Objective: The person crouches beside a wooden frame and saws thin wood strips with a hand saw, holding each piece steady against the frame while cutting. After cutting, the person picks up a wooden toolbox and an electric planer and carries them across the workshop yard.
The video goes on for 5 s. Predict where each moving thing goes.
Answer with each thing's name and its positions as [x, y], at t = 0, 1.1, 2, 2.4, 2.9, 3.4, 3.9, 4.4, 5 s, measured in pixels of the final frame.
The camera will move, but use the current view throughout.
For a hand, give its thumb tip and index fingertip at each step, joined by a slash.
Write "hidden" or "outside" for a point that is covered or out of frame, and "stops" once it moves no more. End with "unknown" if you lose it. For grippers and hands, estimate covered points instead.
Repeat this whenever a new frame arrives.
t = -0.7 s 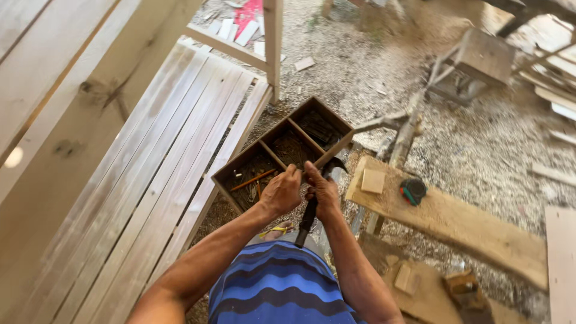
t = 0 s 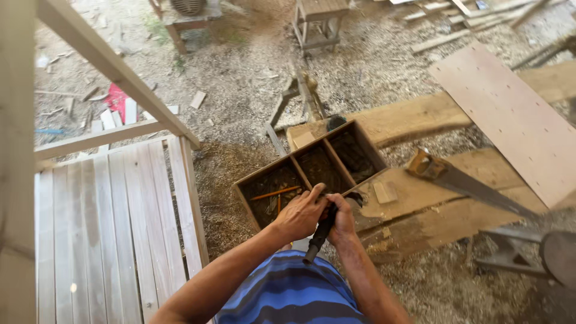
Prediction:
wooden three-compartment toolbox: [312, 171] [369, 233] [268, 83] [211, 28] outside outside outside outside outside
black-handled claw hammer: [327, 225] [347, 285] [280, 129] [240, 61] outside outside outside outside outside
left hand: [318, 217]/[324, 203] [348, 250]/[358, 242] [217, 87]/[216, 84] [162, 45]/[158, 57] [105, 7]/[99, 10] outside outside outside outside
right hand: [331, 195]/[331, 202] [371, 265]/[366, 267] [284, 104]/[287, 106] [235, 40]/[239, 43] outside outside outside outside outside

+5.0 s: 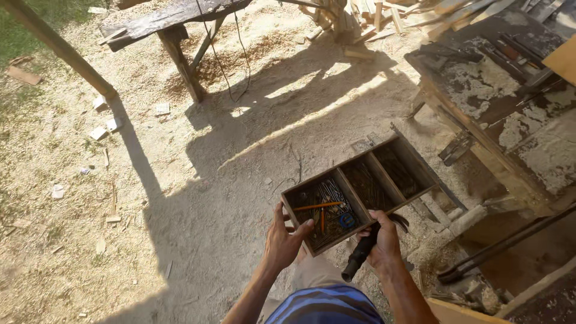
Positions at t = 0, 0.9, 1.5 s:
wooden three-compartment toolbox: [358, 193] [334, 13] outside
black-handled claw hammer: [366, 245] [335, 53] outside
left hand: [309, 219]/[279, 196] [293, 20]/[278, 23] outside
right hand: [371, 210]/[369, 214] [343, 32]/[340, 35] outside

